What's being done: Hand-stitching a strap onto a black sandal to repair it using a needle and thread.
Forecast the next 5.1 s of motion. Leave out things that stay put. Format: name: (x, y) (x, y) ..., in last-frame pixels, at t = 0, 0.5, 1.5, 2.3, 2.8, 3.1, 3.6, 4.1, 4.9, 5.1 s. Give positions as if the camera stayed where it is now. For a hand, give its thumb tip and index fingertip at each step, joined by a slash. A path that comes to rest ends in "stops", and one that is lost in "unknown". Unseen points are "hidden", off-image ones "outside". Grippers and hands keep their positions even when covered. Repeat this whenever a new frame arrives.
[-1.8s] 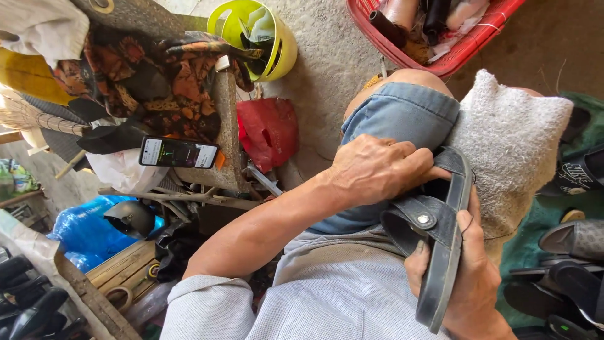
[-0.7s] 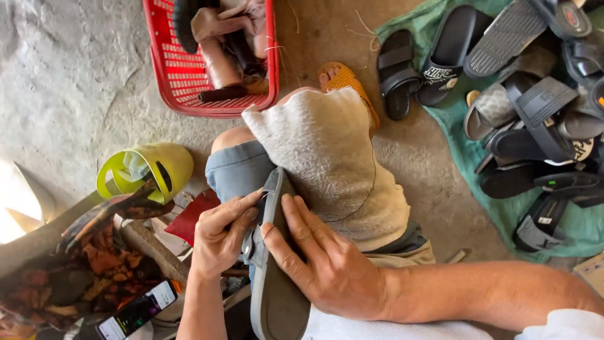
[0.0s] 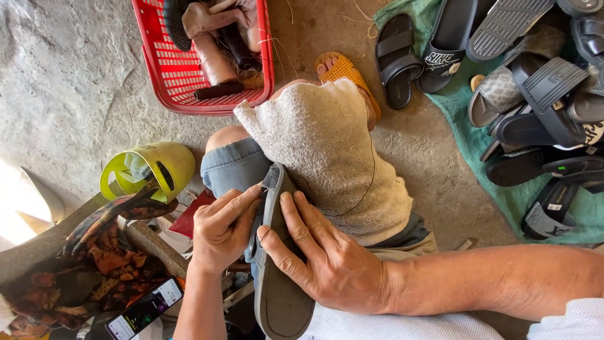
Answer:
black leather sandal: (279, 253) (263, 262) (265, 271) (292, 242) (282, 257) (287, 258) (290, 253) (280, 255) (285, 257) (285, 260)
thin black thread: (372, 184) (372, 184) (274, 186) hidden hidden (342, 153) (342, 153) (342, 153) (342, 153) (300, 206)
left hand: (254, 201)/(260, 187) (244, 219)/(246, 210) (245, 225)/(250, 217) (264, 216)/(252, 219) (267, 210)/(244, 232) (252, 217)/(248, 222) (253, 209)/(253, 208) (245, 219)/(249, 218) (254, 225)/(252, 228) (255, 228)/(254, 231)
right hand: (284, 259)/(262, 231) (281, 283)/(253, 254) (263, 185)/(268, 187) (301, 263)/(294, 252) (278, 273)/(268, 272) (278, 278)/(264, 275) (278, 280)/(263, 274) (269, 290)/(241, 290) (301, 219)/(279, 202) (304, 222)/(295, 218)

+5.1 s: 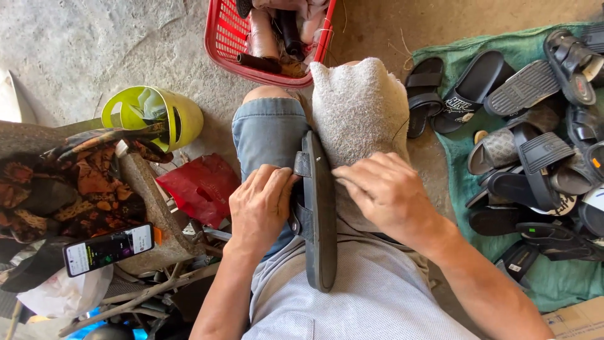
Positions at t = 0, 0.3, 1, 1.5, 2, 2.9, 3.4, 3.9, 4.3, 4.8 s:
black leather sandal: (316, 211) (320, 209) (319, 202) (319, 202) (319, 202) (321, 204) (331, 202) (328, 201) (315, 211) (315, 211)
stitching awl needle: hidden hidden hidden (282, 186) (266, 201) (294, 223) (297, 173) (308, 190) (309, 186) (284, 208)
thin black thread: (334, 173) (346, 178) (331, 157) (322, 159) (346, 186) (354, 150) (360, 156) (365, 162) (361, 149) (314, 188)
left hand: (294, 173)/(289, 179) (299, 171)/(291, 181) (302, 169)/(295, 177) (304, 196)/(267, 204) (272, 205)/(249, 222) (285, 212)/(281, 227) (298, 173)/(290, 176) (293, 193)/(302, 186) (296, 194)/(300, 181) (296, 188)/(290, 174)
right hand: (344, 181)/(336, 175) (370, 192)/(358, 191) (345, 167)/(327, 147) (338, 156)/(323, 159) (364, 185)/(348, 184) (321, 197)/(329, 140) (337, 185)/(345, 148) (349, 173)/(355, 154) (359, 169)/(365, 152) (303, 197)/(297, 190)

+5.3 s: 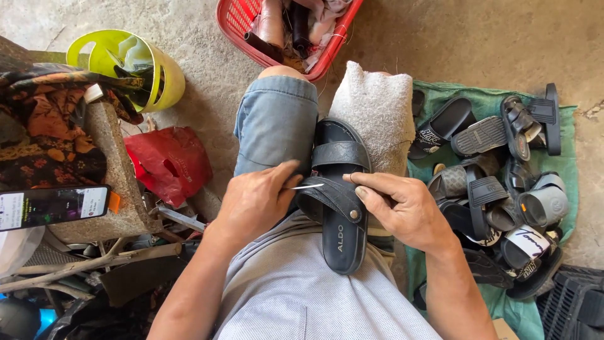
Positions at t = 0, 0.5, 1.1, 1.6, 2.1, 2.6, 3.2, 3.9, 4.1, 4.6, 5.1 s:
black leather sandal: (340, 196) (341, 197) (338, 194) (340, 193) (344, 193) (344, 192) (340, 193) (322, 188) (322, 188) (322, 188) (330, 188)
stitching awl needle: (304, 187) (293, 180) (208, 160) (238, 175) (290, 196) (285, 185) (277, 170) (244, 174) (249, 185) (170, 170) (304, 181)
thin black thread: (347, 178) (351, 171) (289, 167) (276, 189) (361, 171) (359, 168) (356, 165) (298, 165) (278, 166) (235, 167) (374, 164)
left hand: (293, 180)/(298, 164) (284, 182)/(298, 146) (222, 162)/(223, 150) (241, 167)/(247, 152) (292, 193)/(297, 187) (309, 161)/(310, 134) (295, 173)/(295, 179) (260, 178)/(261, 174) (270, 195)/(276, 179) (182, 179)/(185, 155) (296, 178)/(303, 174)
right hand: (361, 187)/(348, 175) (365, 193)/(354, 173) (364, 193)/(354, 169) (364, 194)/(354, 170) (369, 196)/(360, 171) (369, 194)/(358, 171) (361, 190)/(353, 161) (325, 181)/(315, 174) (263, 283)/(248, 258) (367, 162)/(365, 128) (405, 164)/(419, 192)

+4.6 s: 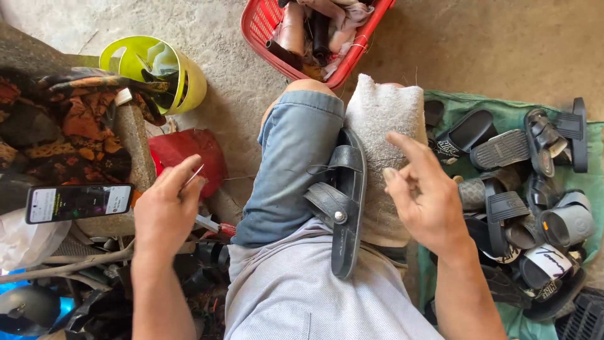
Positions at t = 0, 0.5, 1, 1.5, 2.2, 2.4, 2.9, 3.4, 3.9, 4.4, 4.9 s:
black leather sandal: (342, 202) (348, 201) (339, 203) (342, 205) (396, 207) (418, 209) (446, 197) (447, 195) (447, 195) (420, 205) (398, 206)
stitching awl needle: (192, 176) (321, 192) (325, 207) (333, 208) (286, 161) (325, 163) (401, 147) (402, 141) (400, 140) (387, 156) (339, 153)
thin black thread: (255, 176) (392, 177) (372, 170) (374, 205) (329, 150) (342, 152) (459, 150) (456, 147) (450, 147) (436, 147) (436, 147)
left hand: (204, 185)/(208, 161) (314, 189)/(321, 185) (324, 199)/(340, 187) (332, 199)/(347, 186) (270, 191)/(271, 156) (297, 191)/(312, 164) (371, 159)/(386, 147) (379, 156)/(389, 143) (372, 152)/(389, 142) (352, 174)/(378, 154) (316, 158)/(339, 150)
right hand: (387, 177)/(386, 144) (423, 179)/(437, 208) (410, 175)/(401, 175) (392, 217)/(388, 205) (377, 248)/(428, 182) (404, 255)/(456, 188) (429, 234)/(446, 160) (430, 233)/(444, 159) (435, 203)/(451, 156) (400, 232)/(431, 179) (389, 220)/(384, 175)

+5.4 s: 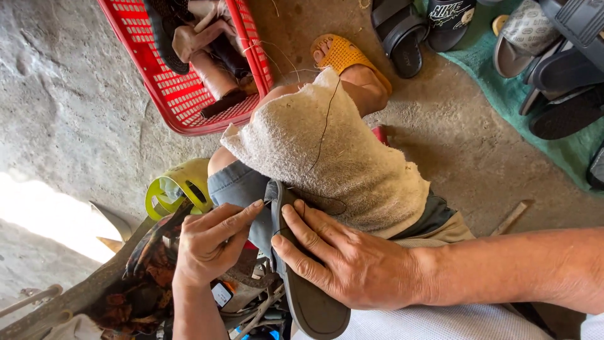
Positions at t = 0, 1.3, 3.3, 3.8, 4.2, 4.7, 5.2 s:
black leather sandal: (302, 263) (307, 262) hidden hidden (282, 196) (294, 250) (294, 250)
stitching awl needle: (268, 201) hidden hidden hidden hidden (265, 243) hidden
left hand: (247, 217)/(261, 205) (262, 248)/(266, 242) unknown
right hand: (309, 267)/(276, 241) (326, 256)/(302, 225) unknown

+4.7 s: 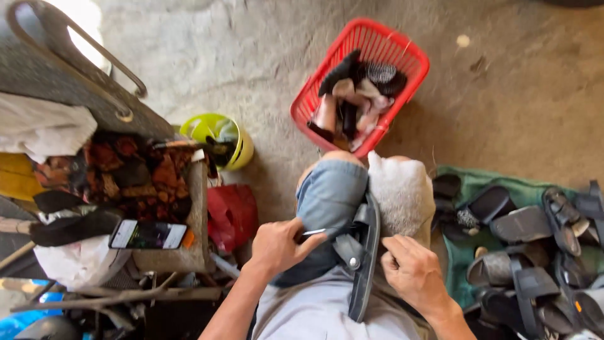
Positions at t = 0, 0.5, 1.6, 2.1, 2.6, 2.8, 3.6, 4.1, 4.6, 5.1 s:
stitching awl needle: (312, 232) hidden (109, 236) (126, 233) (116, 234) (116, 233) (133, 233) (123, 240) stops
thin black thread: hidden hidden (416, 266) (395, 250) stops
left hand: (323, 238)/(291, 242) (187, 209)/(173, 198) (110, 238)/(99, 226) (127, 237)/(107, 225) (118, 240)/(106, 226) (120, 240)/(104, 226) (145, 236)/(109, 225) (124, 245)/(107, 228) (138, 237)/(108, 227) (123, 244)/(106, 229)
right hand: (391, 253)/(384, 253) (393, 274)/(381, 273) (409, 277)/(401, 273) (382, 277)/(384, 246) (382, 275)/(384, 246) (382, 275)/(384, 246) (374, 287)/(387, 239) stops

